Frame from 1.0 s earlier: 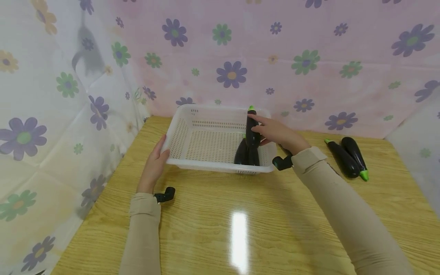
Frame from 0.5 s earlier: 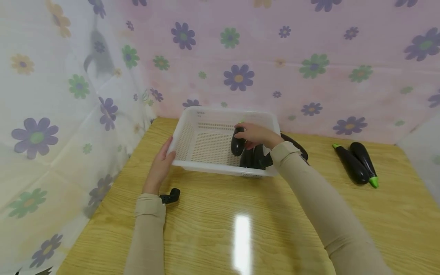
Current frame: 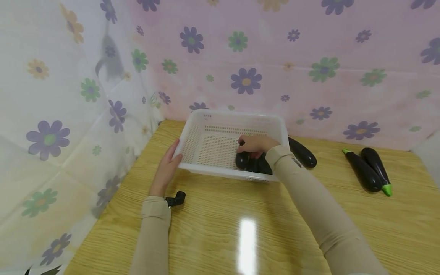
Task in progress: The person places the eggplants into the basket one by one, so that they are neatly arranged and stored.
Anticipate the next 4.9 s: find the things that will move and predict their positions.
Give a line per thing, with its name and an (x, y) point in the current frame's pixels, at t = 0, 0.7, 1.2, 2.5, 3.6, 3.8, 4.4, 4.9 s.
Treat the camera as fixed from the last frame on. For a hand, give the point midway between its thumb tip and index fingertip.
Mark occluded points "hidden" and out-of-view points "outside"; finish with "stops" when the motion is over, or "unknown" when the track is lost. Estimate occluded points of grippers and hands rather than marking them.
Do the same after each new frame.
right hand: (241, 146) (245, 149) (249, 143) (261, 137) (317, 146) (324, 145) (321, 154) (322, 157)

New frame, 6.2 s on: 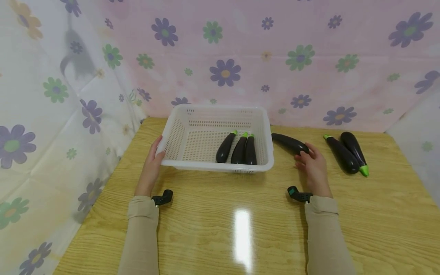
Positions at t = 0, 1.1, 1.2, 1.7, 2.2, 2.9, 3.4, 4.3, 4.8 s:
dark purple eggplant: (289, 143) (298, 144) (298, 144) (297, 145) (295, 145) (291, 146) (290, 148) (295, 142) (303, 136)
right hand: (309, 147) (320, 147) (319, 147) (315, 147) (309, 150) (309, 149) (307, 150) (312, 146) (315, 140)

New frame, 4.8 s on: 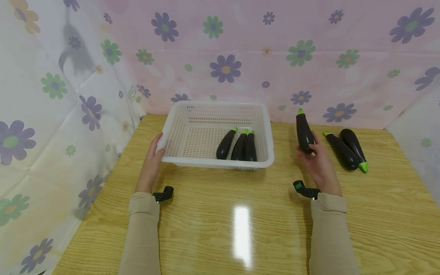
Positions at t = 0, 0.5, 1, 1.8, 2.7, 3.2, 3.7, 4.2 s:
dark purple eggplant: (304, 132) (301, 130) (299, 127) (289, 127) (241, 118) (221, 132) (210, 136) (211, 139)
right hand: (315, 137) (316, 134) (309, 133) (291, 133) (249, 121) (227, 126) (214, 131) (214, 135)

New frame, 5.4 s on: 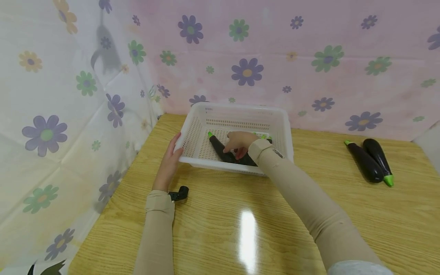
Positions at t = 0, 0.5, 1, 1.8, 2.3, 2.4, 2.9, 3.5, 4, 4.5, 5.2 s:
right hand: (229, 142) (231, 140) (245, 131) (268, 137) (289, 141) (292, 143) (311, 148) (320, 147) (334, 147) (344, 149) (359, 155)

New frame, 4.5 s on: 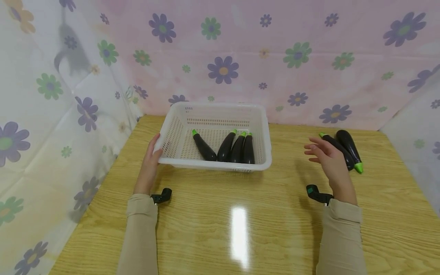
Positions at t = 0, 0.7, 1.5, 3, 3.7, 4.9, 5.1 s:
right hand: (316, 142) (330, 147) (355, 154) (345, 160) (349, 156) (353, 150) (354, 149)

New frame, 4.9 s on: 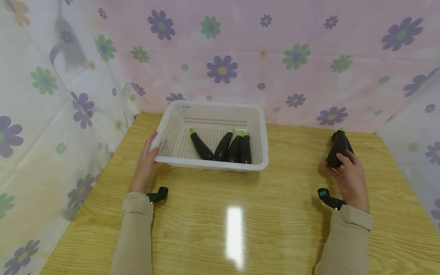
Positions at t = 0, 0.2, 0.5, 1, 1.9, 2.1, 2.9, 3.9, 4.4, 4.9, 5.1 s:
dark purple eggplant: (337, 150) (336, 147) (336, 145) (334, 145) (330, 144) (329, 144) (325, 139) (291, 134) (284, 129) (280, 128) (278, 127)
right hand: (349, 152) (350, 151) (348, 150) (348, 149) (344, 148) (344, 148) (336, 143) (298, 138) (287, 137) (280, 135) (279, 135)

